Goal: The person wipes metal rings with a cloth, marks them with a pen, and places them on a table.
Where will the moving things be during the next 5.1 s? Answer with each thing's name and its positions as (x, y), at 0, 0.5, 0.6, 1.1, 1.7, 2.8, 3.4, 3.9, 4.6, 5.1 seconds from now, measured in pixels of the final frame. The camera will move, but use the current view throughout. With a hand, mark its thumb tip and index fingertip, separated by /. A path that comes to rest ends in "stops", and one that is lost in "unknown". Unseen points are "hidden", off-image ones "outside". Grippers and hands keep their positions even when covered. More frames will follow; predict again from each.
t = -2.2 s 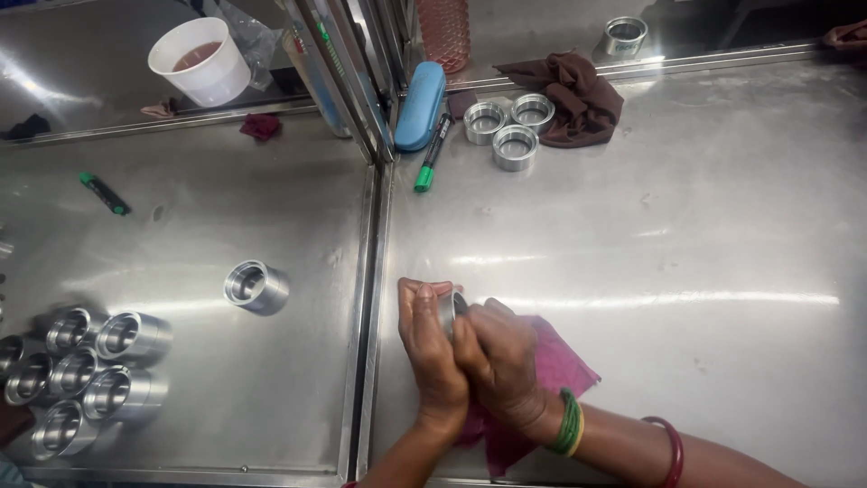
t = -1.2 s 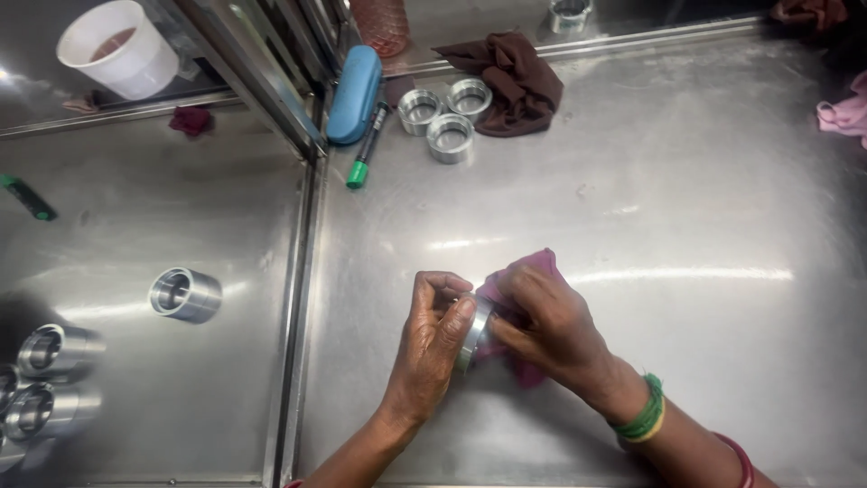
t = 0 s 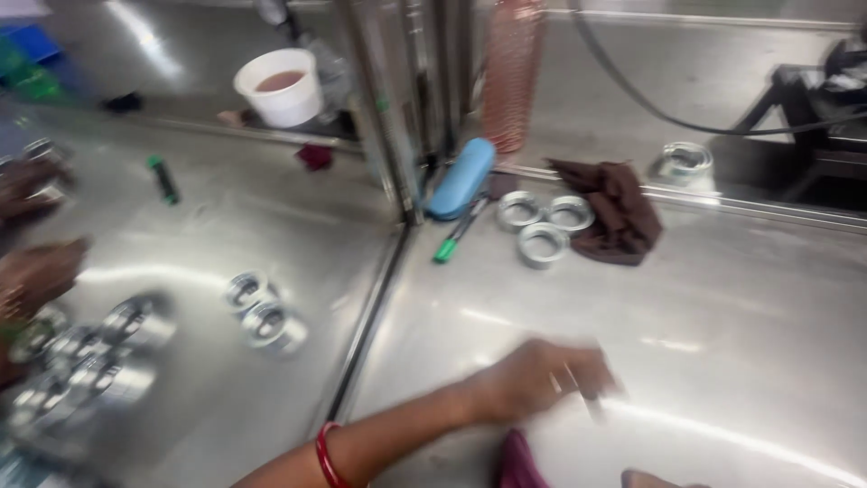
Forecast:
purple cloth: (519, 464) (794, 487) outside outside (443, 487) (552, 405) (552, 426) outside outside outside
metal ring: (542, 245) (560, 310) (558, 360) (563, 452) (536, 451) (517, 472) (524, 454) (535, 427) (531, 441) (525, 420)
left hand: (590, 384)/(597, 378) (554, 343)/(554, 330) (555, 393)/(546, 378) (539, 401)/(561, 416) (519, 418)/(543, 428) (525, 407)/(535, 430) (527, 392)/(532, 409) (528, 415)/(536, 395) (537, 440)/(543, 410) (515, 391)/(531, 386)
right hand: (835, 454)/(814, 431) outside outside/(730, 471) (577, 416)/(565, 435) (537, 453)/(522, 452) outside (516, 468)/(531, 462) (541, 400)/(536, 422) (557, 418)/(531, 434) (553, 381)/(523, 405)

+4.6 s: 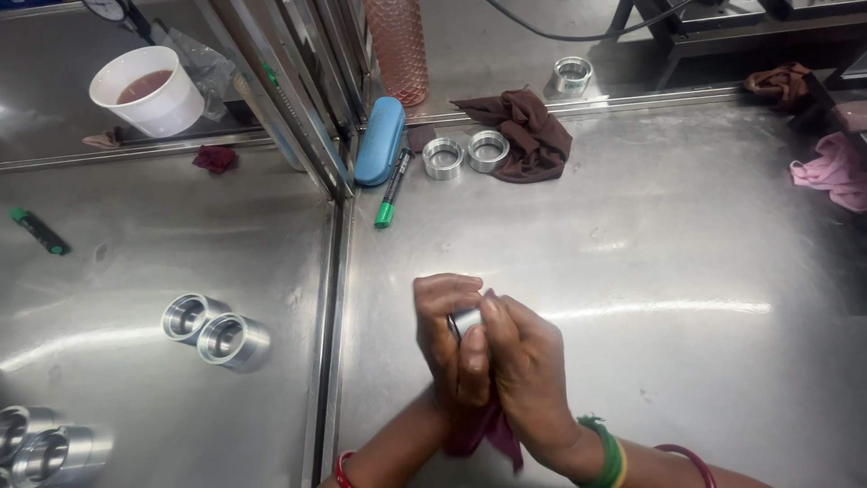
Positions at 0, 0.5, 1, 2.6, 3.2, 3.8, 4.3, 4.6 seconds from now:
purple cloth: (488, 420) (484, 415) (539, 339) (420, 386) (462, 403) (471, 409) (515, 339) (515, 298)
metal ring: (466, 325) (462, 313) (474, 310) (473, 339) (440, 345) (459, 338) (451, 365) (465, 350)
left hand: (476, 328)/(477, 303) (450, 297)/(465, 290) (470, 320)/(457, 293) (451, 304)/(470, 309) (424, 326)/(443, 319) (444, 321)/(464, 314) (436, 350)/(429, 306) (449, 348)/(447, 352)
right hand: (492, 307)/(477, 332) (481, 277)/(463, 310) (562, 256)/(549, 288) (473, 402)/(489, 371) (447, 342)/(455, 363) (461, 344)/(466, 360) (483, 349)/(503, 333) (474, 330)/(492, 314)

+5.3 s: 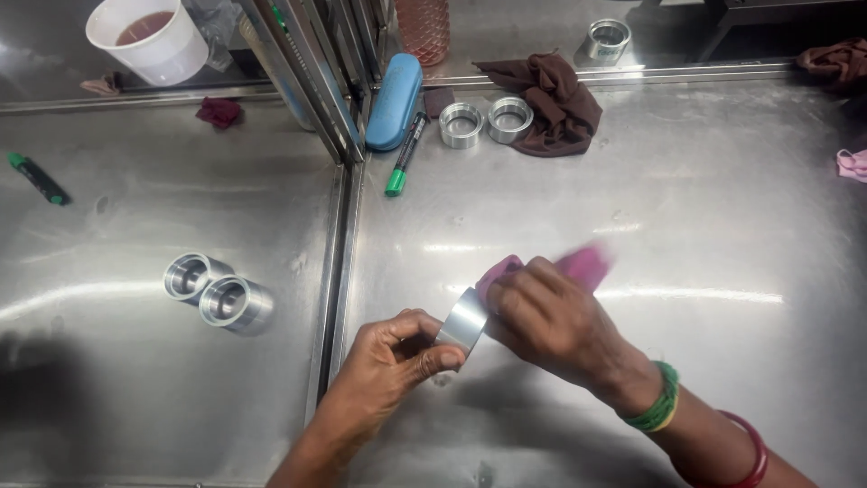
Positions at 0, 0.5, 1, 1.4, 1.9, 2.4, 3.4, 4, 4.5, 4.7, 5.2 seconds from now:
purple cloth: (542, 274) (526, 274) (485, 323) (431, 372) (422, 406) (428, 408) (672, 303) (658, 328) (523, 374) (536, 337) (556, 349)
metal ring: (463, 325) (439, 327) (425, 346) (403, 326) (375, 346) (350, 371) (238, 290) stops
metal ring: (461, 125) (461, 125) (461, 125) (461, 125) (461, 125) (461, 125) (473, 114) (453, 312) (489, 389) (489, 352) (514, 362)
metal ring: (509, 119) (509, 119) (509, 119) (509, 119) (509, 119) (509, 119) (537, 103) (528, 298) stops
left hand: (464, 367)/(461, 360) (419, 363)/(435, 340) (407, 303)/(448, 307) (371, 294)/(410, 290) (362, 314)/(403, 304) (339, 361)/(365, 345) (524, 153)/(522, 114) (478, 325)/(461, 273) (480, 323)/(518, 345) (475, 327)/(510, 320) (508, 328)/(517, 328)
right hand: (487, 313)/(495, 296) (467, 320)/(478, 298) (440, 388)/(439, 358) (421, 369)/(424, 332) (415, 354)/(408, 346) (391, 345)/(386, 327) (780, 281)/(751, 238) (743, 295)/(684, 287) (505, 356)/(505, 330) (511, 379)/(506, 345) (492, 396)/(476, 358)

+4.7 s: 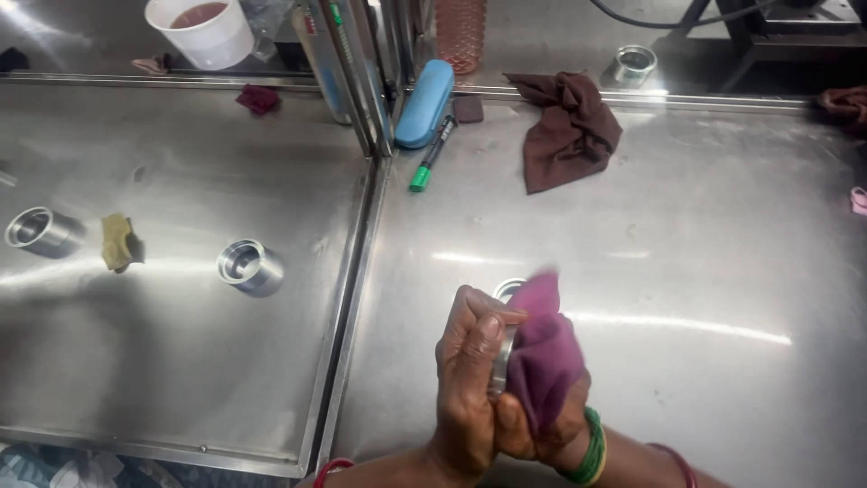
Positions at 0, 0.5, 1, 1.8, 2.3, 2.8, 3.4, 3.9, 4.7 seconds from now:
purple cloth: (545, 352) (563, 366) (543, 331) (536, 354) (548, 360) (546, 340) (568, 357) (601, 355) (586, 341)
metal ring: (501, 359) (520, 383) (526, 338) (524, 338) (540, 345) (537, 319) (517, 297) (560, 325) (494, 337)
left hand: (490, 333)/(523, 331) (521, 338)/(528, 340) (501, 303)/(509, 302) (489, 285)/(506, 295) (515, 285)/(529, 300) (511, 276)/(527, 286) (479, 276)/(499, 262) (536, 315)/(546, 280) (490, 294)/(525, 323)
right hand: (518, 389)/(515, 358) (497, 405)/(485, 367) (515, 337)/(509, 330) (524, 334)/(527, 327) (509, 359)/(497, 346) (540, 297)/(524, 301) (569, 317)/(565, 314) (559, 358)/(583, 326) (590, 321)/(586, 308)

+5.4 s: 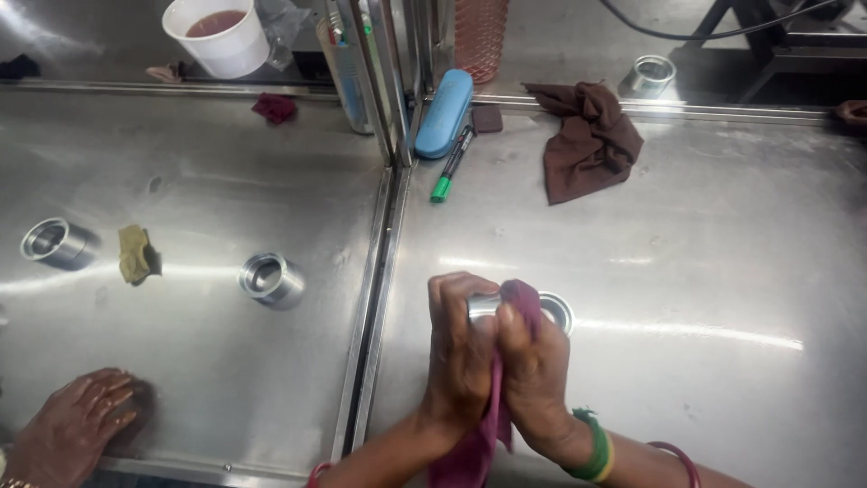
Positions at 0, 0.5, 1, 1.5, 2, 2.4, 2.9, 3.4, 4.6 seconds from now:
purple cloth: (504, 366) (473, 381) (439, 374) (662, 407) (644, 387) (617, 358) (577, 324) (569, 334) (510, 348)
metal ring: (484, 312) (412, 339) (392, 347) (270, 268) (226, 251) stops
metal ring: (553, 314) (553, 314) (553, 314) (553, 314) (540, 333) (569, 358) (561, 346) (549, 329) (481, 337)
left hand: (476, 310)/(484, 302) (393, 312)/(404, 299) (370, 322)/(379, 308) (304, 262)/(288, 242) (571, 365)/(563, 333) (562, 313)/(592, 331) (563, 326)/(568, 306) (543, 327)/(554, 320) (475, 315)/(495, 319)
right hand: (503, 314)/(493, 331) (473, 311)/(467, 316) (414, 334)/(432, 325) (752, 382)/(737, 372) unknown

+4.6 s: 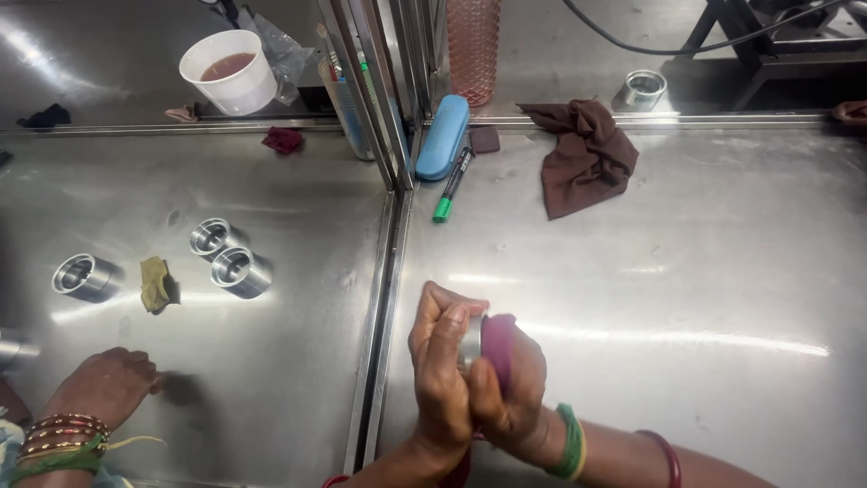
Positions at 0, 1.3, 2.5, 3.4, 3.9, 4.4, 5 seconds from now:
purple cloth: (499, 350) (519, 377) (588, 346) (453, 369) (439, 333) (462, 350) (486, 422)
metal ring: (473, 342) (503, 309) (504, 370) (455, 370) (429, 371) (451, 357) (468, 355)
left hand: (464, 320)/(486, 324) (499, 299)/(517, 292) (486, 321)/(488, 324) (484, 292)/(505, 292) (418, 335)/(435, 338) (432, 315)/(451, 321) (458, 307)/(474, 316)
right hand: (465, 381)/(460, 356) (533, 297)/(516, 313) (622, 334)/(627, 298) (512, 294)/(498, 318) (422, 404)/(444, 387) (444, 353)/(460, 359) (467, 374)/(471, 366)

